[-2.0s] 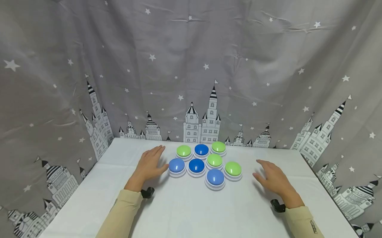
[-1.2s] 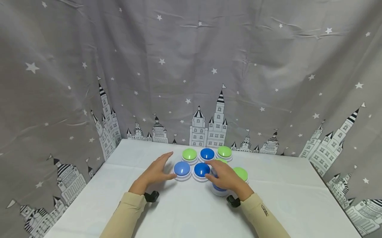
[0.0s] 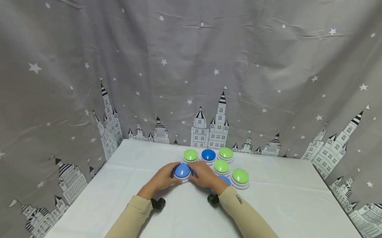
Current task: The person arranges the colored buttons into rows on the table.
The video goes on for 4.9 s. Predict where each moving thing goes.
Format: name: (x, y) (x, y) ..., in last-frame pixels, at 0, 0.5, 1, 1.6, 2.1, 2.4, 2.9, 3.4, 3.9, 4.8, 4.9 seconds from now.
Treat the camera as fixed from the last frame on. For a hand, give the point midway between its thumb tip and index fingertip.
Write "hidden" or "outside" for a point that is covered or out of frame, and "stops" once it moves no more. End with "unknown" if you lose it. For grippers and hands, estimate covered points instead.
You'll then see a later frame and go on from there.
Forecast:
light blue button: (182, 172) (178, 188) (172, 209) (171, 218) (172, 220) (173, 223) stops
light blue button: (224, 181) (224, 181) (224, 181) (224, 181) (224, 181) (224, 181) (224, 181) (224, 181) (224, 186) (214, 190) (211, 191)
left hand: (174, 171) (170, 186) (164, 206) (162, 217) (163, 218) (166, 217) (185, 193) (205, 181) (212, 184) (203, 188) (201, 188)
right hand: (179, 171) (175, 185) (169, 206) (167, 217) (167, 218) (170, 216) (202, 186) (220, 180) (219, 184) (208, 189) (206, 189)

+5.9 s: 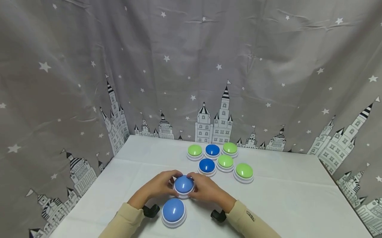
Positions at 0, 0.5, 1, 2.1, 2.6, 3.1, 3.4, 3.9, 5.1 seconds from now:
dark blue button: (207, 167) (207, 167) (207, 167) (207, 167) (207, 168) (205, 175) (205, 181) (204, 195) (198, 217)
left hand: (174, 184) (171, 186) (171, 186) (197, 167) (198, 168) (197, 174) (197, 180) (196, 195) (192, 215)
right hand: (179, 185) (176, 186) (177, 187) (204, 169) (202, 168) (201, 175) (200, 181) (199, 197) (194, 217)

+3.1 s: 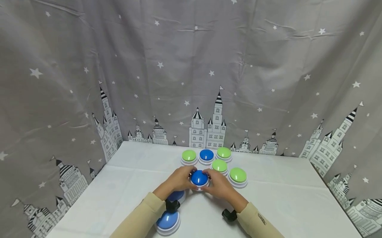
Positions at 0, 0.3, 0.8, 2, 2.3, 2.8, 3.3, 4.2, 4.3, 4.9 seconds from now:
dark blue button: (199, 179) (199, 185) (198, 200) (192, 223) stops
left hand: (192, 179) (191, 185) (190, 200) (186, 221) (186, 221) (187, 220) (204, 198) (225, 177) stops
right hand: (195, 180) (194, 186) (193, 202) (187, 223) (188, 224) (190, 223) (210, 199) (239, 178) (238, 177) (235, 178)

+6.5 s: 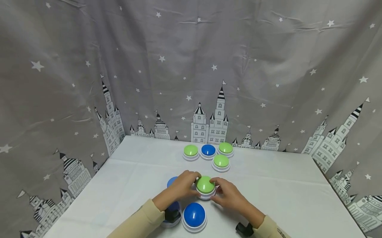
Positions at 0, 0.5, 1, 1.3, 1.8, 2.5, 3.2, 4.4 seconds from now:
green button: (205, 186) (199, 190) stops
green button: (221, 162) (221, 162) (221, 162) (221, 162) (221, 162) (221, 162) (222, 162) (223, 178)
left hand: (195, 186) (188, 191) (186, 191) (187, 191) (194, 183) (211, 163) (214, 162) (216, 178)
right hand: (203, 189) (197, 194) (196, 195) (196, 195) (204, 186) (220, 169) (219, 163) (221, 178)

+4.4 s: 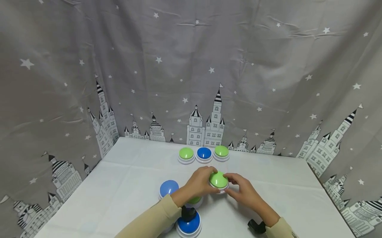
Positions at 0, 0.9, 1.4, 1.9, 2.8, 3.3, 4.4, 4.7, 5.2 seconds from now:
green button: (219, 182) (218, 214) (217, 222) (216, 226) stops
dark blue button: (204, 154) (204, 154) (204, 154) (204, 154) (204, 154) (204, 154) (204, 155) (204, 156) (205, 162)
left hand: (212, 182) (211, 214) (210, 222) (208, 226) (207, 205) (195, 170) (196, 155) (196, 155) (197, 161)
right hand: (217, 182) (215, 212) (216, 219) (217, 223) (215, 207) (208, 176) (202, 155) (203, 155) (205, 162)

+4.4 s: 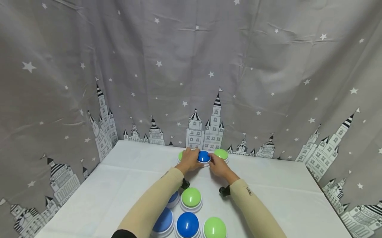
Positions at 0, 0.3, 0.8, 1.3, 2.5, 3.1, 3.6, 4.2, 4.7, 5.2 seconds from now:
dark blue button: (204, 158) (204, 159) (205, 165) (209, 178) (215, 199) (216, 204) (216, 205) (213, 199) stops
left hand: (195, 158) (196, 158) (196, 165) (201, 177) (207, 197) (208, 203) (207, 204) (194, 177) (179, 159) (178, 156)
right hand: (202, 158) (202, 158) (204, 165) (209, 178) (214, 199) (215, 204) (215, 205) (205, 191) (190, 166) (186, 157)

